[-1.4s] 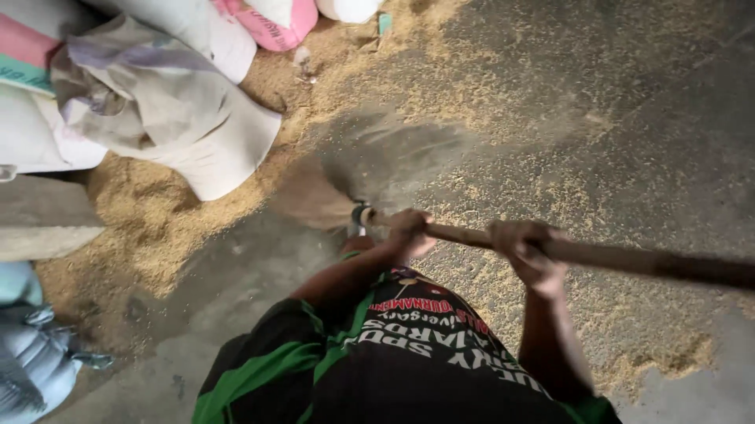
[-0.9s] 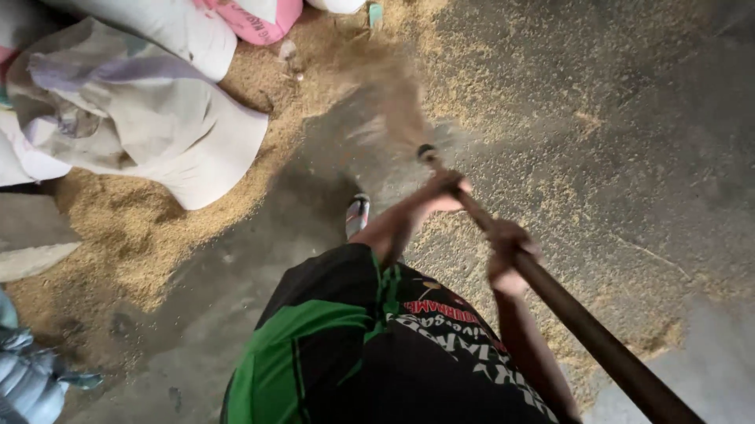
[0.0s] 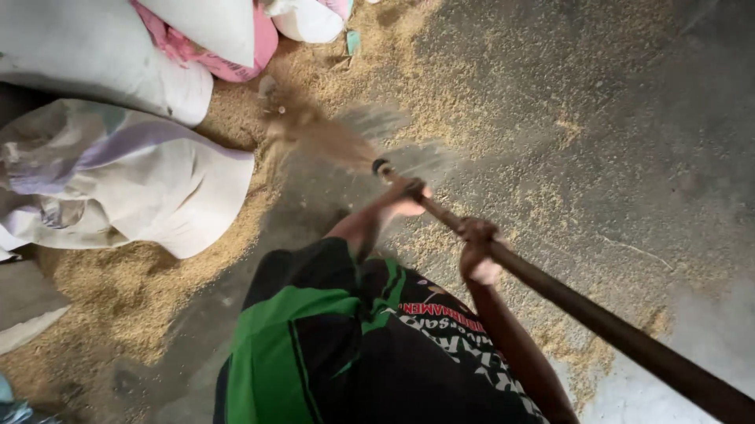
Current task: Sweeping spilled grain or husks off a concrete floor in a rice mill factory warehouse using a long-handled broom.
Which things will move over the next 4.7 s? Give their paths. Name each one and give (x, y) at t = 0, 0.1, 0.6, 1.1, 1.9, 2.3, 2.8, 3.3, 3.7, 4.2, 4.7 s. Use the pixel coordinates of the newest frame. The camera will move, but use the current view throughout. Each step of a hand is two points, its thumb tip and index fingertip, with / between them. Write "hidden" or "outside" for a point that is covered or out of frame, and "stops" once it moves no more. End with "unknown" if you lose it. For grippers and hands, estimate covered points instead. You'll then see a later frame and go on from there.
long-handled broom: (448, 219) (463, 211) (491, 251) (561, 235) (547, 220) (601, 179) (557, 126) (527, 105) (573, 87) (576, 88) (688, 93)
left hand: (421, 204)/(419, 203) (434, 201)/(434, 201) (470, 242)/(466, 234) (531, 229)/(524, 231) (488, 227)/(481, 220) (568, 176)/(566, 178) (524, 144)/(516, 140) (482, 114)/(473, 115) (546, 102)/(540, 104) (521, 113)/(518, 108) (641, 106)/(638, 108)
right hand: (483, 224)/(476, 231) (507, 219)/(497, 228) (582, 322)/(573, 314) (600, 241)/(589, 243) (650, 216)/(627, 230) (650, 189)/(636, 195) (646, 107)/(618, 120) (516, 78)/(516, 81) (602, 62)/(596, 68) (649, 52)/(633, 71) (744, 62)/(728, 78)

